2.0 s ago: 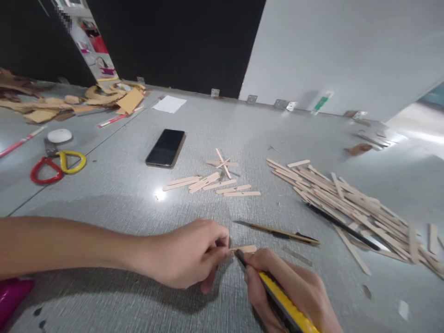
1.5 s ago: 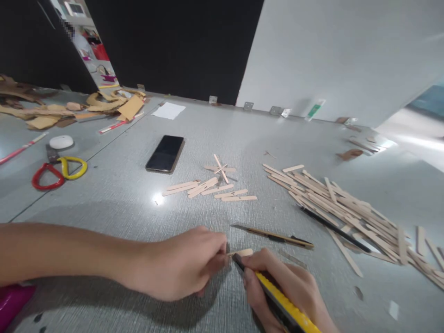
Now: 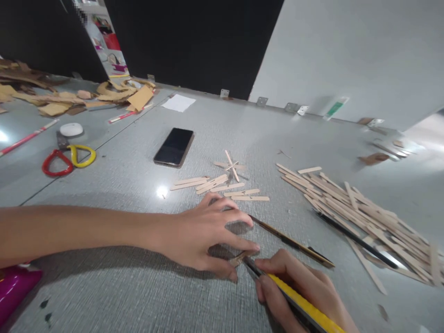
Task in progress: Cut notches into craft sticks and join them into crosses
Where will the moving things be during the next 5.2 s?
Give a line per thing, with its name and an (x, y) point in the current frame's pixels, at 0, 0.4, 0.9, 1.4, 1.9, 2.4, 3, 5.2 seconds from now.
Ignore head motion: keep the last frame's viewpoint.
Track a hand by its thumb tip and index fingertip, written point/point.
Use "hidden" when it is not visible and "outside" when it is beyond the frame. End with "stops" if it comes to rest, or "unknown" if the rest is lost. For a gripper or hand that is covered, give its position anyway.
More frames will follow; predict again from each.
yellow and black utility knife: (294, 299) (290, 298) (288, 307) (296, 307) (300, 301) (297, 304) (317, 310) hidden
short wooden craft stick: (240, 258) (239, 258) (240, 258) (240, 260) (238, 256) (237, 256) (238, 261) (234, 285)
left hand: (239, 284)/(261, 256) (238, 281)/(262, 255) (238, 284)/(255, 258) (237, 283)/(259, 257) (236, 281)/(259, 252) (235, 280)/(256, 253) (239, 285)/(257, 261) outside/(264, 273)
right hand: (262, 274)/(259, 281) (261, 275)/(255, 276) (257, 275)/(244, 267) (265, 278)/(253, 277) (259, 273)/(251, 267) (254, 268)/(244, 265) (260, 268)/(253, 274) unknown

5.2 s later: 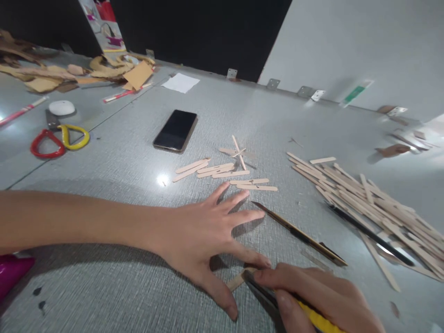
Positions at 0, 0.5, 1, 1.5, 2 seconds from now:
short wooden craft stick: (240, 278) (238, 299) outside (240, 288) (241, 281)

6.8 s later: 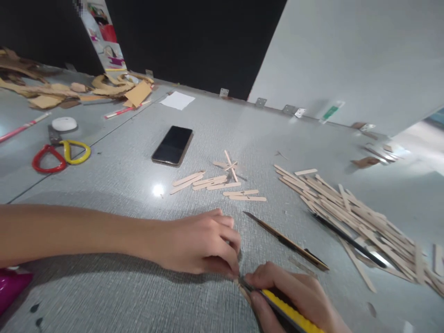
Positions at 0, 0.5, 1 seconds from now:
yellow and black utility knife: (286, 311) (286, 328) (292, 321)
right hand: (254, 287)/(251, 298) (248, 292)/(247, 308) (244, 305)/(250, 302)

